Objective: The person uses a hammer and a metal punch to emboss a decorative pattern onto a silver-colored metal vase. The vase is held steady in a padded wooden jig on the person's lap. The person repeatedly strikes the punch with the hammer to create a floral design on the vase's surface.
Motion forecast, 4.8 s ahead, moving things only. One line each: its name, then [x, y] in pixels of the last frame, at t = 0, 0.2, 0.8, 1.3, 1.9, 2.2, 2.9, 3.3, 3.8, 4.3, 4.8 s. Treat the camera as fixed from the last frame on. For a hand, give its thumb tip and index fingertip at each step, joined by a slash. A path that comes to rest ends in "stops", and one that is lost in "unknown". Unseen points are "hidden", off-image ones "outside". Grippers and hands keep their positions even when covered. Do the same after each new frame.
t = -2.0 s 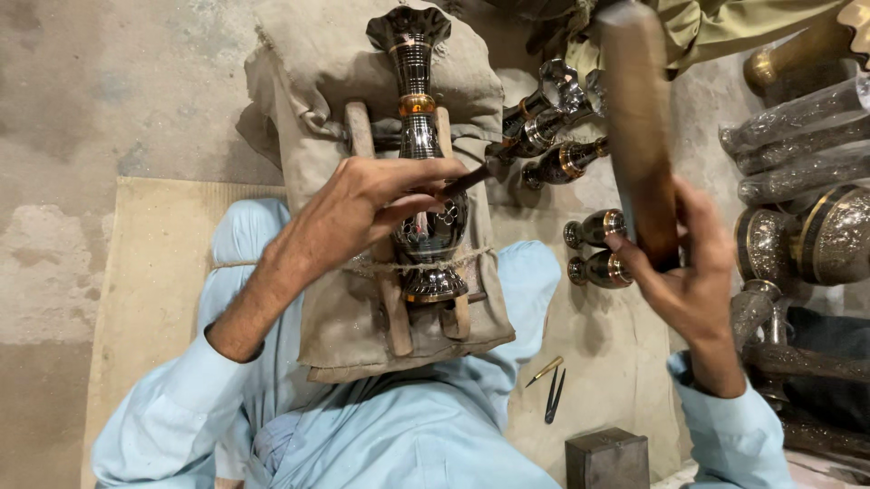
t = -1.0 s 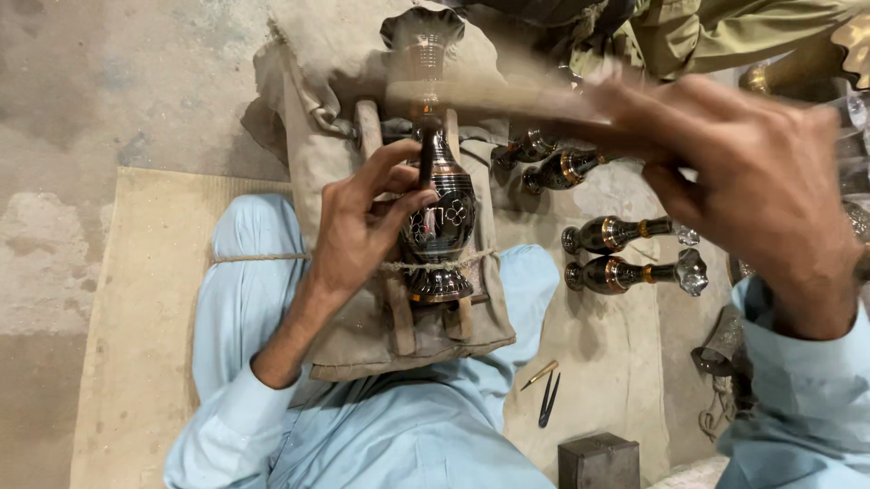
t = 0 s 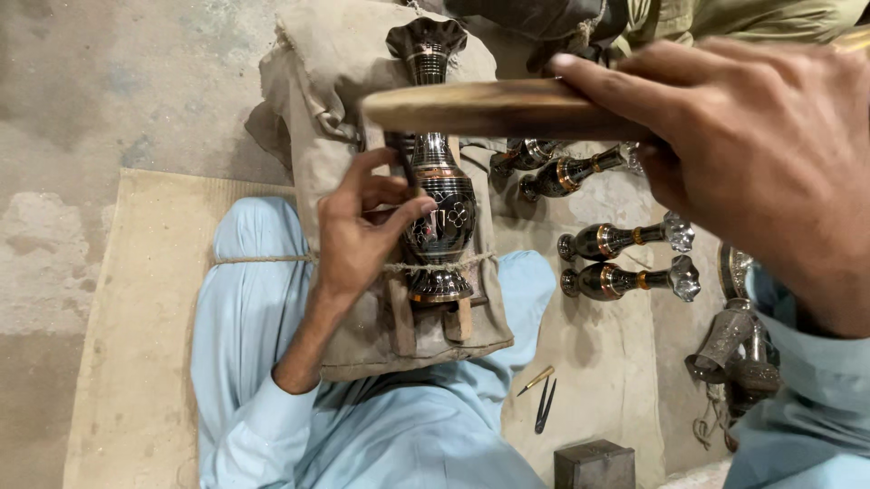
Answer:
flat wooden mallet stick: [612, 111] [611, 117] [628, 147] [627, 132] [597, 153] [622, 146] [603, 161] [594, 195] [613, 166] [617, 73] [566, 60]
dark metal punch: [409, 173] [424, 157] [458, 157] [459, 160] [462, 163] [455, 165] [455, 171] [446, 193] [429, 186] [383, 155] [370, 163]
left hand: [424, 198]/[399, 156] [438, 190]/[416, 138] [448, 197]/[456, 141] [442, 194]/[455, 146] [441, 195]/[456, 146] [439, 197]/[454, 146] [432, 204]/[451, 155] [434, 213]/[460, 178] [417, 210]/[430, 163] [411, 197]/[380, 153] [408, 196]/[370, 162]
right hand: [630, 129]/[589, 43] [647, 155]/[623, 76] [641, 195]/[645, 130] [635, 184]/[646, 113] [633, 185]/[642, 121] [640, 180]/[642, 122] [633, 196]/[636, 141] [629, 203]/[644, 161] [636, 176]/[625, 125] [616, 88]/[546, 32] [581, 31]/[481, 16]

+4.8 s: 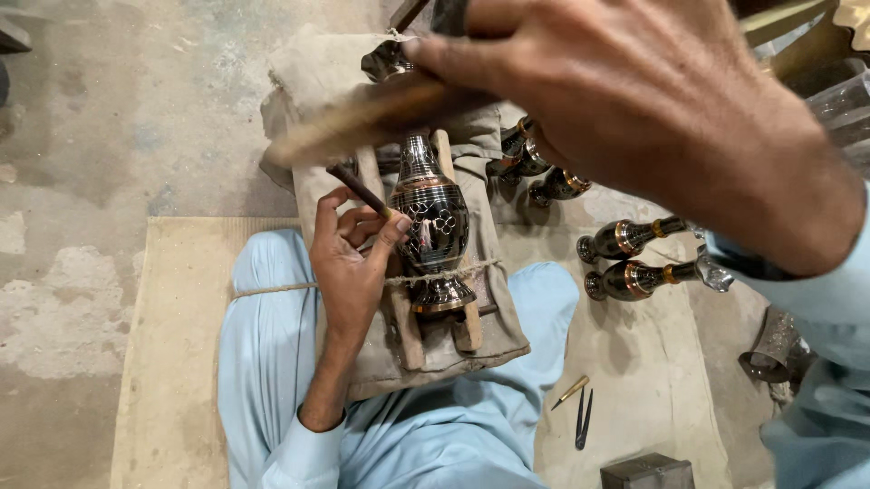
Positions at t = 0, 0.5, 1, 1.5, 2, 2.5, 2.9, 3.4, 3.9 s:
flat wooden mallet stick: [510, 75] [586, 105] [587, 123] [595, 108] [596, 100] [594, 102] [594, 171] [648, 252] [580, 211]
dark metal punch: [363, 193] [397, 187] [417, 179] [422, 181] [420, 181] [425, 192] [442, 207] [459, 245] [417, 194]
left hand: [402, 219]/[364, 192] [422, 222]/[392, 179] [427, 220]/[412, 169] [427, 219]/[416, 169] [428, 223]/[413, 172] [426, 229]/[419, 180] [430, 235]/[438, 187] [429, 251]/[459, 231] [426, 227]/[415, 174]
right hand: [517, 48]/[427, 49] [607, 118]/[547, 66] [631, 156]/[592, 100] [625, 145]/[587, 73] [617, 148]/[589, 82] [627, 157]/[594, 101] [630, 192]/[615, 139] [624, 221]/[633, 191] [615, 246]/[590, 184]

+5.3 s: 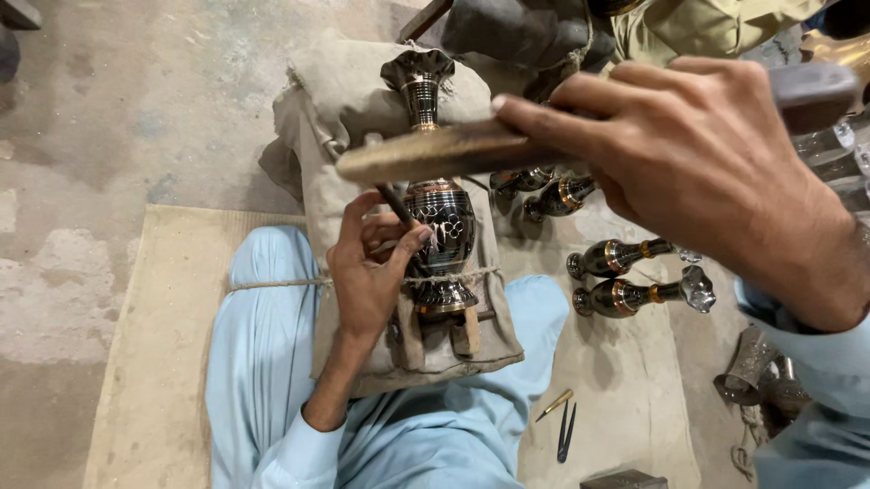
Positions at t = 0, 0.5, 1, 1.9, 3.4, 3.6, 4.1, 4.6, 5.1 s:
flat wooden mallet stick: [591, 129] [602, 172] [566, 117] [592, 180] [560, 143] [544, 149] [587, 160] [601, 156] [596, 174]
dark metal punch: [397, 206] [408, 200] [413, 199] [446, 212] [416, 212] [397, 212] [385, 217] [395, 222] [410, 219]
left hand: [421, 230]/[390, 194] [424, 226]/[396, 178] [426, 227]/[400, 181] [432, 238]/[444, 191] [425, 238]/[408, 198] [418, 238]/[393, 202] [416, 239]/[382, 203] [414, 238]/[380, 199] [418, 239]/[401, 199]
right hand: [568, 145]/[517, 71] [612, 177]/[564, 128] [614, 157]/[580, 83] [619, 211]/[609, 157] [594, 170]/[561, 120] [583, 165]/[536, 114] [606, 170]/[546, 123] [593, 162]/[550, 93] [602, 184]/[560, 132]

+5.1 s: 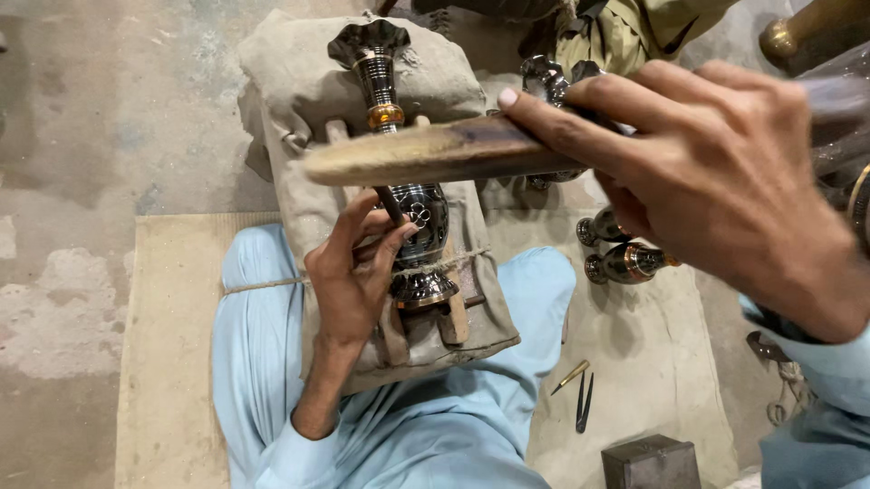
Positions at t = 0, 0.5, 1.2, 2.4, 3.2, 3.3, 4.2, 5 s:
flat wooden mallet stick: [578, 139] [571, 172] [574, 192] [603, 156] [583, 177] [550, 178] [527, 46] [527, 78]
dark metal punch: [391, 206] [420, 212] [380, 209] [374, 221] [397, 229] [405, 222] [349, 156] [388, 161]
left hand: [403, 226]/[378, 187] [410, 234]/[413, 189] [403, 230]/[375, 190] [400, 233]/[360, 203] [402, 242]/[390, 212] [401, 241]/[394, 210] [383, 182]/[336, 144] [401, 199]/[378, 146]
right hand: [589, 149]/[529, 95] [614, 187]/[588, 137] [601, 212]/[558, 164] [595, 165]/[531, 119] [582, 182]/[533, 146] [591, 185]/[544, 144] [545, 82]/outside [558, 109]/[513, 31]

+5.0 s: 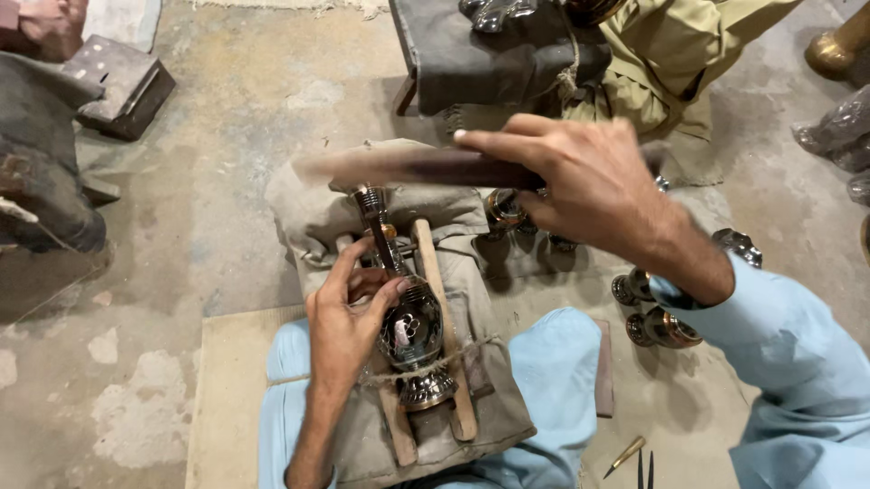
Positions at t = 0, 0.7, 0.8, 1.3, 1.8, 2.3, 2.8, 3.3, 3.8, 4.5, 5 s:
flat wooden mallet stick: [489, 168] [554, 225] [546, 247] [561, 293] [535, 290] [536, 150] [433, 134] [372, 140] [426, 140] [538, 192] [615, 257]
dark metal punch: [383, 250] [428, 254] [434, 255] [448, 282] [388, 238] [386, 233] [369, 240] [348, 243] [375, 239] [423, 248] [449, 268]
left hand: [399, 282]/[374, 239] [423, 294]/[422, 242] [423, 296]/[428, 242] [426, 309]/[459, 262] [400, 278]/[382, 224] [397, 274]/[376, 222] [391, 269]/[362, 228] [387, 266]/[344, 238] [393, 271]/[369, 230] [416, 285]/[417, 237] [424, 299]/[450, 252]
right hand: [526, 189]/[467, 134] [578, 273]/[556, 202] [579, 282]/[562, 211] [578, 328]/[587, 271] [568, 315]/[536, 261] [563, 176]/[516, 123] [480, 139]/[404, 98] [399, 161]/[346, 123] [492, 163]/[426, 111] [568, 249]/[534, 172] [591, 297]/[595, 252]

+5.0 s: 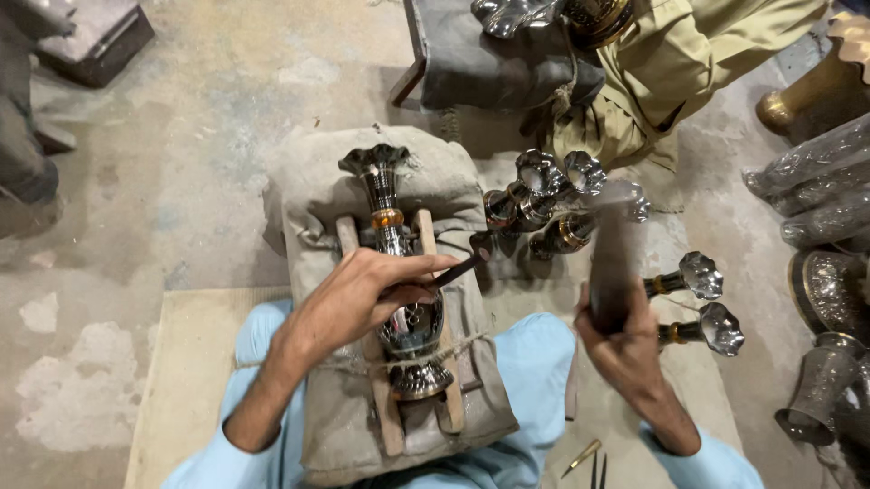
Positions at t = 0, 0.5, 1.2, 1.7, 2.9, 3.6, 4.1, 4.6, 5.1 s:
flat wooden mallet stick: [612, 272] [567, 298] [603, 204] [548, 170] [390, 140] [488, 155] [551, 212] [590, 243] [585, 304]
dark metal punch: [455, 272] [420, 239] [427, 236] [422, 230] [348, 247] [400, 245] [426, 257] [442, 277] [469, 301]
left hand: [427, 300]/[458, 256] [422, 275]/[430, 223] [422, 275]/[423, 215] [421, 270]/[418, 217] [389, 270]/[350, 244] [412, 280]/[390, 234] [418, 295]/[421, 242] [419, 307]/[441, 259] [425, 306]/[463, 283]
right hand: [584, 308]/[594, 266] [572, 336]/[577, 290] [604, 261]/[596, 199] [578, 208]/[551, 144] [464, 141]/[375, 117] [543, 198]/[496, 147] [571, 240]/[543, 177] [595, 280]/[596, 229] [602, 309]/[613, 273]

